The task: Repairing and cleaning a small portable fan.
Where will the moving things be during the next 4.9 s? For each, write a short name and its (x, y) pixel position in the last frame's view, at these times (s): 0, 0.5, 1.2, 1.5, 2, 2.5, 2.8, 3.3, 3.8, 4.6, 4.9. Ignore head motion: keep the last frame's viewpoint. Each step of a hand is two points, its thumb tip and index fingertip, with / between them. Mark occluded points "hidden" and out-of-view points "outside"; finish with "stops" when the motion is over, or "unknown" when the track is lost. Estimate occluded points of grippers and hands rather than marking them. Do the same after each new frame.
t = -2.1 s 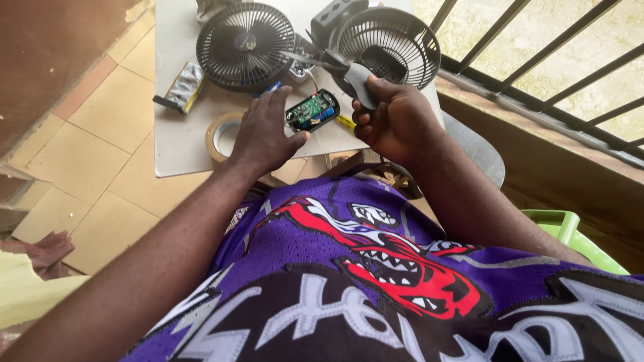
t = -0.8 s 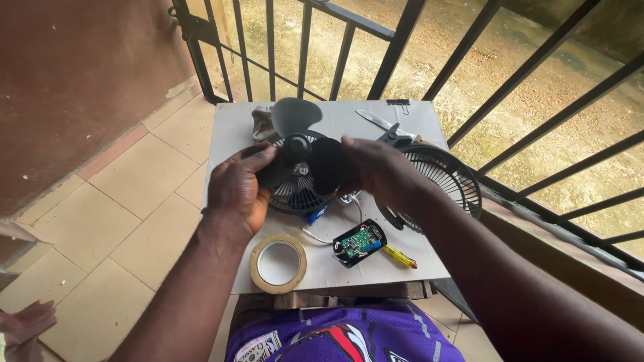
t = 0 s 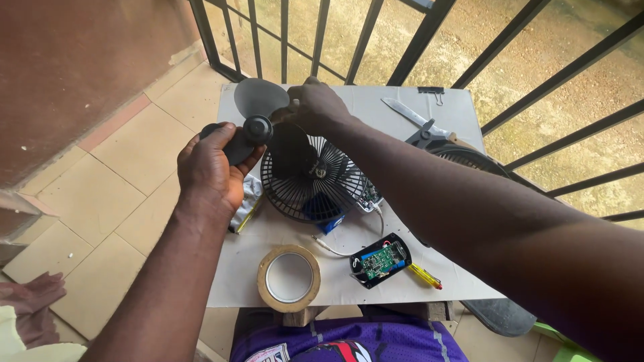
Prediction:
black three-blade fan propeller: (259, 130) (266, 131) (364, 240) (382, 284) (395, 255) (383, 258) (386, 258) (379, 261) (380, 262) (400, 262) (400, 257)
greyish cleaning cloth: (287, 113) (304, 74) (405, 247) (408, 291) (405, 297) (421, 292) (410, 284) (409, 287) (394, 290) (439, 277) (431, 337)
left hand: (228, 126)/(224, 125) (238, 132)/(237, 123) (328, 225)/(342, 224) (369, 244)/(406, 246) (381, 243)/(400, 252) (350, 240)/(391, 233) (352, 242)/(394, 237) (346, 240)/(385, 236) (357, 243)/(382, 237) (378, 246)/(392, 235) (371, 243)/(399, 235)
right hand: (274, 125)/(288, 102) (300, 75)/(308, 83) (421, 237)/(416, 220) (427, 294)/(413, 262) (419, 316)/(428, 297) (421, 310)/(418, 296) (414, 303)/(410, 292) (401, 309)/(399, 289) (394, 307)/(396, 291) (416, 285)/(419, 272) (413, 287)/(413, 277)

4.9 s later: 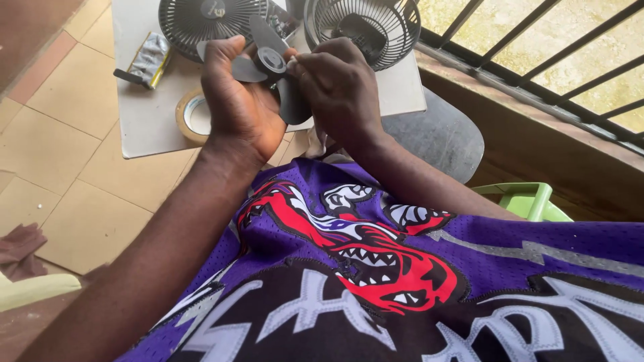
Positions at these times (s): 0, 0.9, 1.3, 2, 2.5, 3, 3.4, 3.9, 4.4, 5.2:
black three-blade fan propeller: (271, 61) (254, 65) (267, 77) (260, 74) (251, 77) (258, 75) (269, 79) (271, 87) (281, 99) (290, 109)
greyish cleaning cloth: (316, 136) (309, 146) (308, 146) (316, 150) (306, 147) (298, 138) (320, 115) (338, 90) (323, 132) (330, 140)
left hand: (228, 38)/(267, 40) (209, 44)/(252, 43) (222, 51)/(268, 50) (214, 50)/(258, 50) (202, 54)/(246, 49) (209, 55)/(252, 52) (224, 53)/(271, 51) (199, 46)/(272, 61) (271, 80)/(291, 83) (279, 89)/(309, 98)
right hand: (287, 87)/(285, 77) (284, 115)/(281, 101) (288, 92)/(289, 83) (299, 107)/(298, 100) (292, 125)/(282, 114) (286, 120)/(280, 107) (314, 75)/(314, 67) (362, 41)/(359, 36) (304, 88)/(303, 77) (301, 88)/(300, 79)

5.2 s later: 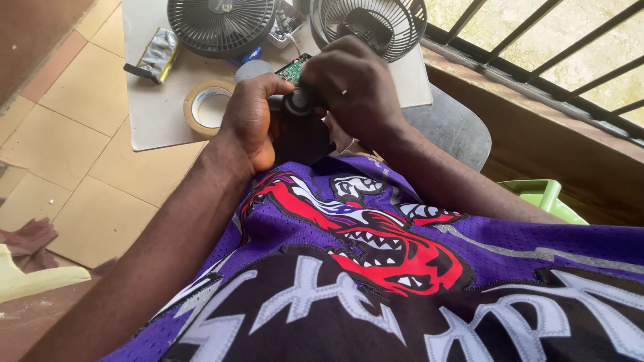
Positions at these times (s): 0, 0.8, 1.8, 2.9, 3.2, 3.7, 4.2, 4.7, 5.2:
black three-blade fan propeller: (298, 103) (305, 92) (280, 75) (277, 60) (270, 59) (273, 64) (268, 69) (263, 73) (258, 73)
greyish cleaning cloth: (338, 135) (358, 86) (321, 124) (322, 117) (314, 115) (317, 121) (310, 131) (312, 125) (307, 129)
left hand: (288, 81)/(318, 92) (290, 74)/(314, 77) (264, 56)/(274, 54) (261, 42)/(273, 40) (251, 39)/(263, 38) (255, 43)/(267, 41) (251, 45)/(262, 47) (242, 46)/(255, 52) (235, 45)/(251, 51)
right hand: (310, 82)/(309, 72) (372, 48)/(370, 46) (314, 78)/(309, 65) (307, 39)/(307, 34) (299, 47)/(299, 42) (298, 58)/(296, 50) (293, 64)/(292, 60) (295, 51)/(295, 48) (282, 64)/(280, 55)

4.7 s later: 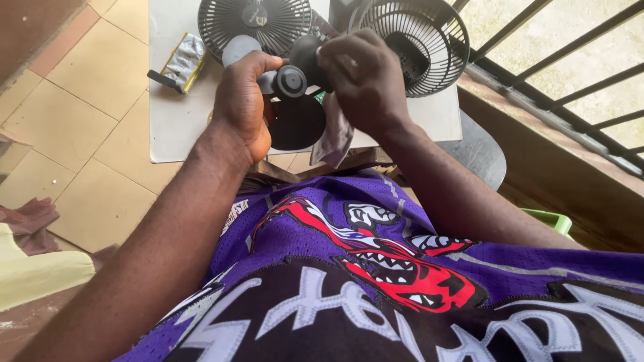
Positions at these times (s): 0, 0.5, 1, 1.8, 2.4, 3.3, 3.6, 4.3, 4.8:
black three-blade fan propeller: (290, 82) (285, 83) (283, 81) (282, 69) (296, 82) (292, 88) (315, 80) (316, 64) (293, 84)
greyish cleaning cloth: (333, 136) (328, 140) (327, 144) (326, 139) (343, 115) (288, 73) (349, 114) (332, 113) (317, 97)
left hand: (273, 56)/(283, 61) (266, 55)/(280, 60) (268, 49)/(285, 61) (268, 42)/(282, 47) (282, 60)/(294, 62) (287, 49)/(325, 70) (310, 75)/(323, 65) (290, 48)/(310, 48) (294, 59)/(306, 54)
right hand: (322, 62)/(322, 60) (309, 75)/(308, 66) (312, 76)/(311, 66) (313, 87)/(309, 77) (346, 31)/(347, 28) (314, 63)/(318, 56) (352, 40)/(357, 38) (336, 55)/(338, 53) (322, 52)/(322, 35)

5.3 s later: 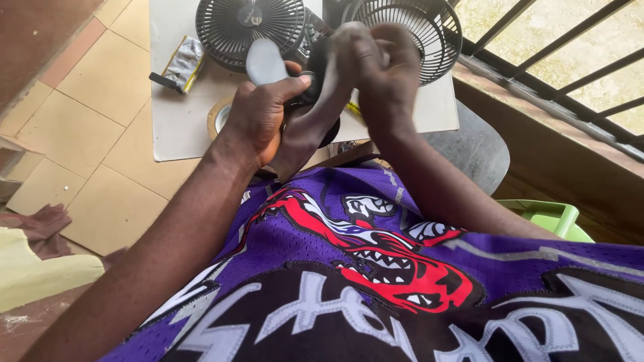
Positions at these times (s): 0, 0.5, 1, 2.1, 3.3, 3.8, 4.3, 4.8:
black three-blade fan propeller: (300, 86) (292, 88) (307, 85) (285, 74) (295, 68) (307, 83) (299, 79) (300, 83)
greyish cleaning cloth: (324, 101) (315, 112) (320, 129) (318, 136) (328, 128) (338, 124) (335, 123) (334, 128)
left hand: (303, 80)/(299, 68) (304, 76)/(304, 65) (301, 80)/(294, 66) (279, 64)/(281, 54) (288, 54)/(293, 50) (296, 67)/(304, 67) (290, 62)/(296, 64) (292, 68)/(302, 70)
right hand: (355, 44)/(362, 43) (320, 75)/(318, 66) (331, 67)/(330, 49) (312, 77)/(308, 68) (317, 63)/(314, 50) (320, 54)/(317, 44) (322, 59)/(326, 51) (318, 75)/(314, 61)

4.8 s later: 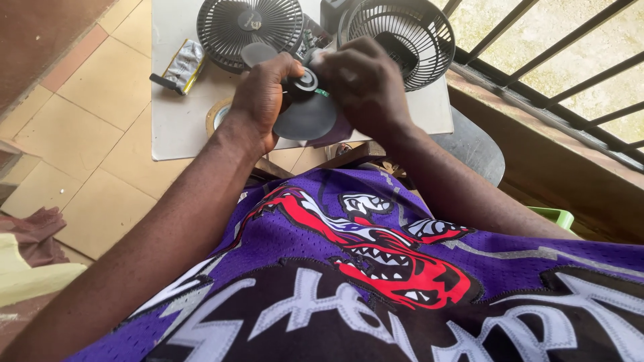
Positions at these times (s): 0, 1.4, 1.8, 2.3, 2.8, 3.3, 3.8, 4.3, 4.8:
black three-blade fan propeller: (305, 81) (300, 85) (301, 88) (295, 87) (311, 109) (294, 96) (288, 119) (310, 134) (318, 130)
greyish cleaning cloth: (337, 127) (331, 134) (342, 136) (335, 137) (360, 128) (376, 89) (379, 113) (325, 86) (324, 81)
left hand: (298, 66)/(307, 68) (292, 70)/(300, 74) (291, 72)/(298, 73) (286, 72)/(295, 71) (315, 97)/(312, 83) (296, 87)/(288, 65) (292, 108)/(282, 84) (318, 132)/(321, 110) (324, 124)/(325, 99)
right hand: (322, 74)/(319, 60) (323, 84)/(321, 68) (330, 89)/(323, 74) (326, 89)/(322, 78) (335, 64)/(338, 57) (399, 32)/(391, 32) (376, 56)/(364, 57) (313, 101)/(311, 92) (322, 94)/(324, 84)

